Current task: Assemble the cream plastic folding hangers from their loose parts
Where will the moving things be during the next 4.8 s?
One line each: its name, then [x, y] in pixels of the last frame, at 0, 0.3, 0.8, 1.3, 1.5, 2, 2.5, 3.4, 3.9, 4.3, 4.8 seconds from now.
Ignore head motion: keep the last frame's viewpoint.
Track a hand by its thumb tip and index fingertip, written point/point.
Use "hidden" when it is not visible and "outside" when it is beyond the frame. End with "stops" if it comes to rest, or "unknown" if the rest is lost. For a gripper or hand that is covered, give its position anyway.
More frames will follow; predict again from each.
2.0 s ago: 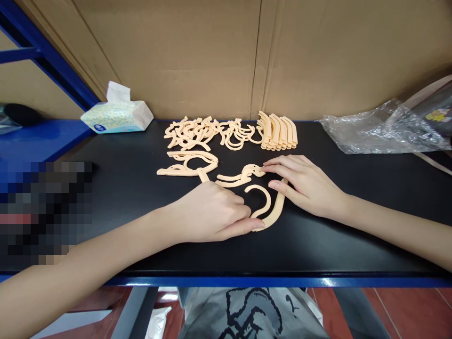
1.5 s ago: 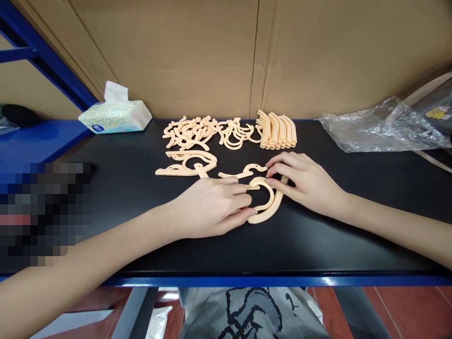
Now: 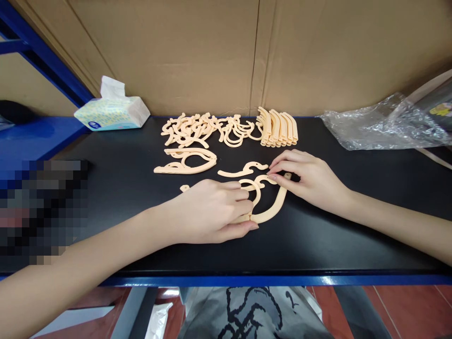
left hand: [255, 224]/[233, 222] [254, 224]/[234, 222] [253, 223]/[232, 220] [252, 223]/[234, 218] [252, 223]/[234, 219] [253, 224]/[234, 220] [253, 224]/[233, 220] [252, 224]/[233, 219] [254, 224]/[235, 218] [252, 224]/[236, 218] [250, 218]/[238, 214]
right hand: [272, 175]/[269, 179] [272, 176]/[270, 178] [272, 176]/[269, 176] [271, 176]/[268, 174] [272, 176]/[269, 174] [272, 177]/[267, 175] [273, 178]/[266, 175] [273, 177]/[266, 175] [273, 178]/[267, 177] [274, 178]/[268, 177] [269, 193]/[266, 186]

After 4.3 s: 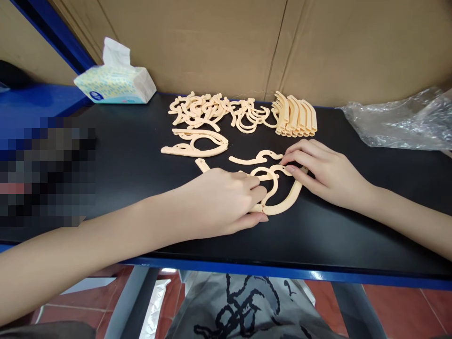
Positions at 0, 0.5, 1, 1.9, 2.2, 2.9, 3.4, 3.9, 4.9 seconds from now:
cream folding hanger body with hook: [267, 202] [269, 197] [269, 193] [268, 178] [267, 177] [265, 176] [264, 174] [265, 176] [270, 187]
cream notched hanger arm extension: [271, 171] [271, 179] [271, 177] [276, 179] [277, 196] [275, 190] [282, 170] [282, 171] [278, 173]
left hand: [264, 214]/[246, 206] [262, 207]/[248, 203] [262, 205]/[249, 204] [266, 185]/[248, 189] [265, 185]/[247, 188] [264, 184]/[245, 189] [259, 178]/[254, 179] [261, 182]/[252, 184] [260, 193]/[251, 194]
right hand: [289, 169]/[281, 168] [283, 184]/[279, 176] [295, 172]/[279, 176] [283, 189]/[276, 179] [288, 178]/[277, 179] [287, 178]/[280, 177] [291, 171]/[284, 170] [289, 172]/[280, 169] [290, 166]/[283, 165]

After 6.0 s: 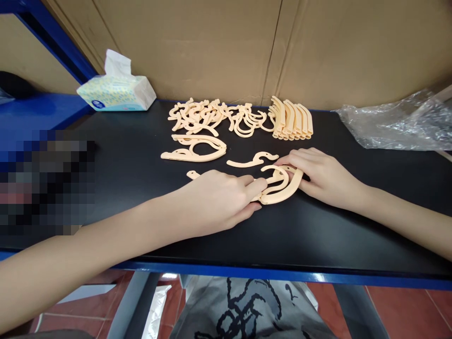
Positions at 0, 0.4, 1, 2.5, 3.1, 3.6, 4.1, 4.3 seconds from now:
cream folding hanger body with hook: [267, 196] [267, 196] [268, 197] [270, 195] [274, 211] [270, 206] [261, 189] [263, 190]
cream notched hanger arm extension: [275, 177] [276, 177] [276, 177] [277, 180] [279, 167] [287, 142] [272, 169] [272, 163]
left hand: [254, 204]/[255, 195] [254, 206]/[254, 195] [254, 208]/[254, 197] [268, 208]/[256, 199] [272, 225]/[255, 217] [264, 216]/[250, 212] [262, 199]/[246, 194] [264, 201]/[244, 196]
right hand: [287, 174]/[278, 169] [286, 174]/[278, 170] [284, 174]/[277, 171] [288, 175]/[277, 174] [289, 161]/[281, 161] [296, 149]/[291, 146] [292, 169]/[274, 167] [294, 161]/[278, 158]

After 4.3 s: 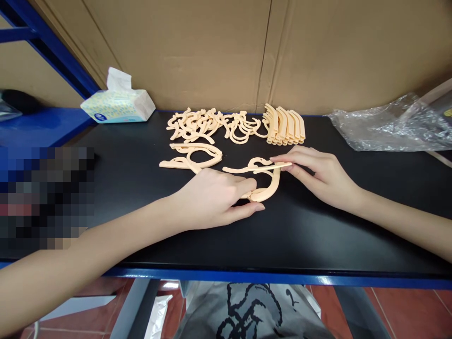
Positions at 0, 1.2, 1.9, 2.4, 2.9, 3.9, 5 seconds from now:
cream folding hanger body with hook: [257, 194] [260, 200] [259, 202] [264, 204] [267, 214] [285, 216] [296, 214]
cream notched hanger arm extension: [266, 168] [276, 183] [276, 187] [276, 178] [294, 173] [289, 187] [290, 181]
left hand: [259, 205]/[239, 200] [260, 197]/[249, 198] [257, 196]/[246, 199] [260, 207]/[252, 206] [243, 218]/[266, 215] [245, 189]/[261, 192] [257, 201]/[264, 202]
right hand: [286, 166]/[271, 163] [289, 168]/[269, 168] [278, 186]/[269, 177] [285, 171]/[271, 169] [284, 171]/[269, 162] [279, 183]/[264, 177] [282, 178]/[269, 175]

